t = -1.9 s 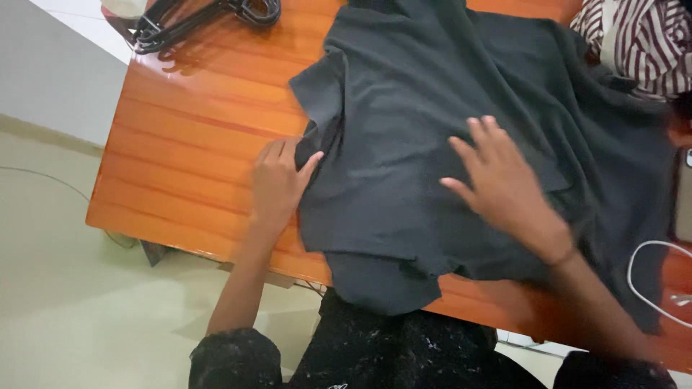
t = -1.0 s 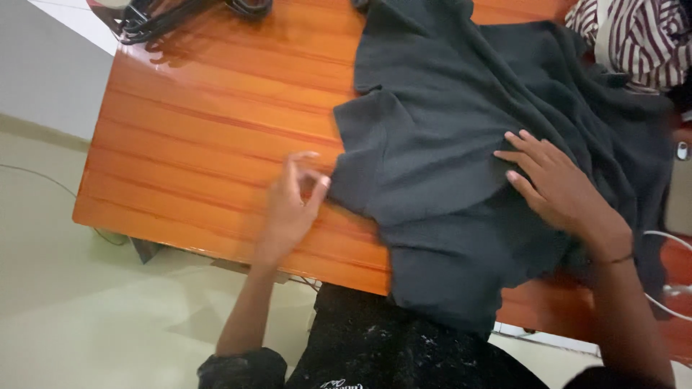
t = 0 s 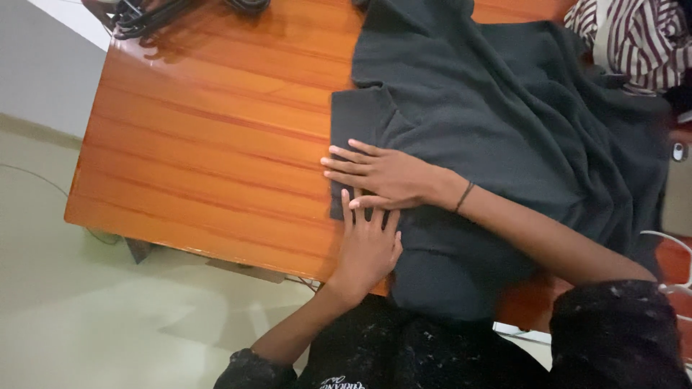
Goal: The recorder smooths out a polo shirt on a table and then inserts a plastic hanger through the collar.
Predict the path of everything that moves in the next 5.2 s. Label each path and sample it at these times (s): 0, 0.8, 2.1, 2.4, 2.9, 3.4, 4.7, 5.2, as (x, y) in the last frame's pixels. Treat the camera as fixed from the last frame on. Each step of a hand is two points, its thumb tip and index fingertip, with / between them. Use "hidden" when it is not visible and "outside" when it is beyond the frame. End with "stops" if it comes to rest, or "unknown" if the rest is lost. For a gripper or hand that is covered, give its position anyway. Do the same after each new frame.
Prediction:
dark grey polo shirt: (492, 151) (495, 162) outside (453, 60) (441, 94) (450, 97) (461, 93) (461, 94)
left hand: (398, 234)/(398, 206) (341, 216)/(372, 187) outside (277, 125)/(294, 120) (317, 192)/(321, 166) (382, 201)/(394, 159) (388, 163)/(400, 158) (429, 174)/(410, 159)
right hand: (347, 212)/(326, 175) (430, 80)/(426, 58) (593, 80)/(571, 51) (547, 178)/(539, 176) (524, 219)/(533, 190) (484, 209)/(484, 188) (474, 189)/(478, 176) (470, 192)/(493, 165)

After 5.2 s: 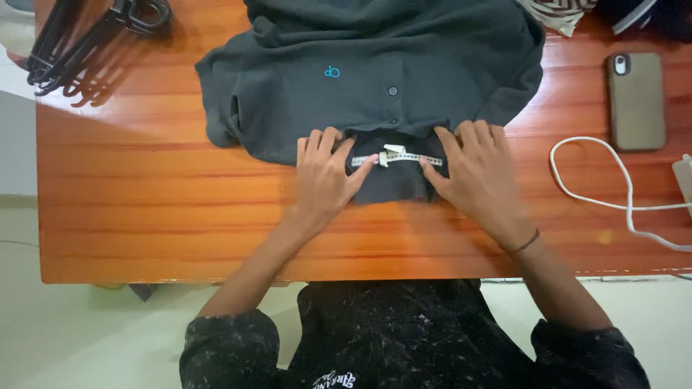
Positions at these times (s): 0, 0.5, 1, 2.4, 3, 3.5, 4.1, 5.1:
dark grey polo shirt: (378, 70) (380, 68) (373, 64) (475, 133) (374, 83) (373, 90) (376, 84) (388, 116)
black plastic hanger: (108, 13) (108, 13) (108, 13) (360, 5) (387, 153) (348, 253) (338, 263) (457, 219)
left hand: (375, 158)/(353, 147) (345, 183)/(347, 125) (361, 141)/(357, 118) (441, 206)/(465, 178) (365, 201)/(373, 141) (364, 205)/(381, 146) (367, 205)/(353, 129) (327, 200)/(327, 194)
right hand: (423, 164)/(438, 132) (447, 156)/(456, 137) (409, 138)/(428, 121) outside/(383, 2) (435, 155)/(414, 167) (415, 257)/(393, 252) (389, 271)/(372, 278) (473, 220)/(469, 210)

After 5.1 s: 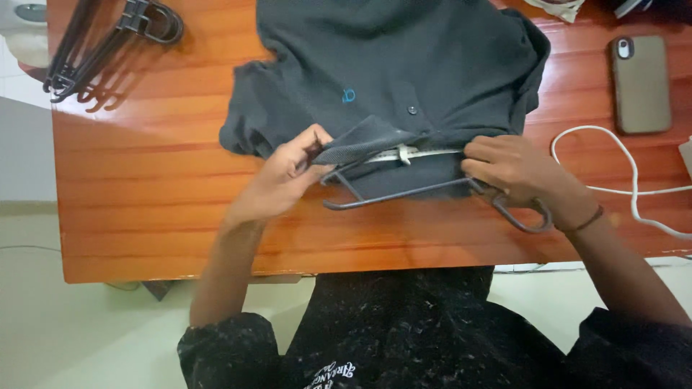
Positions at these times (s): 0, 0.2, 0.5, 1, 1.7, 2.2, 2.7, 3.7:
dark grey polo shirt: (389, 81) (392, 84) (389, 81) (397, 76) (396, 85) (386, 82) (393, 86) (363, 43)
black plastic hanger: (460, 178) (463, 177) (467, 177) (459, 183) (461, 187) (429, 178) (449, 190) hidden
left hand: (334, 164)/(334, 157) (337, 162)/(327, 165) (334, 195)/(322, 176) (341, 174)/(307, 178) (340, 206)/(323, 186) (372, 203)/(372, 184) (344, 184)/(348, 171) outside
right hand: (475, 182)/(472, 173) (480, 174)/(491, 174) (476, 168)/(497, 178) (450, 204)/(435, 179) (478, 199)/(444, 188) (421, 176)/(414, 175) (423, 231)/(409, 178) unknown

